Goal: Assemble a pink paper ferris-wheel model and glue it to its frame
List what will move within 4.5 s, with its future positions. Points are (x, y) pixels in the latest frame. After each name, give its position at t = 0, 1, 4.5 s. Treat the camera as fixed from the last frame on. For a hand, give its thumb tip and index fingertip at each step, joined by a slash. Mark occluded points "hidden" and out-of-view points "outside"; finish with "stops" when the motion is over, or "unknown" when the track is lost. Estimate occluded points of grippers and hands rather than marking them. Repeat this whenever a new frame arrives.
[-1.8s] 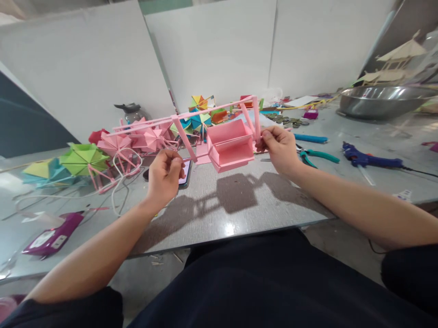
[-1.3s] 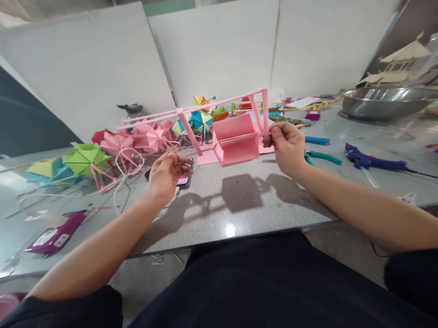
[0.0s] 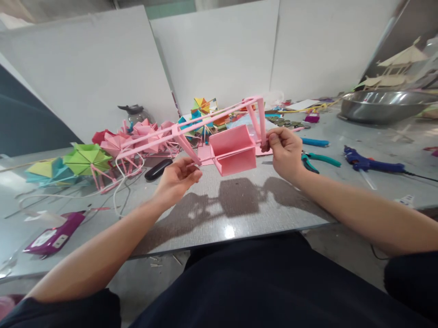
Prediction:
pink paper ferris-wheel model with frame: (222, 146) (212, 160) (213, 160)
left hand: (204, 173)/(198, 165) (201, 174)/(194, 176) (202, 171)/(197, 179)
right hand: (269, 132)/(266, 138) (247, 155)/(250, 149) (241, 162)/(248, 158)

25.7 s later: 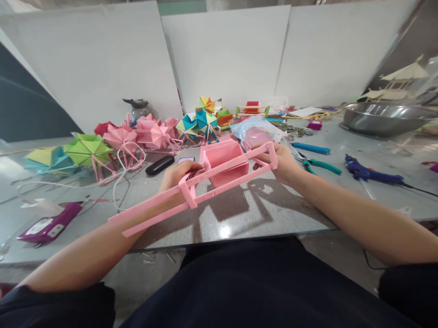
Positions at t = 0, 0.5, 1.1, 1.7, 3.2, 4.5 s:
pink paper ferris-wheel model with frame: (216, 168) (211, 154) (210, 153) (210, 154) (214, 157) (214, 158)
left hand: (202, 172)/(202, 174) (198, 166)/(193, 174) (199, 163)/(194, 169) (198, 163)/(195, 170) (203, 166)/(197, 176) (205, 170)/(198, 177)
right hand: (249, 157)/(253, 154) (252, 159)/(261, 134) (254, 158)/(263, 147) (255, 152)/(263, 145) (250, 152)/(253, 154) (246, 156)/(248, 150)

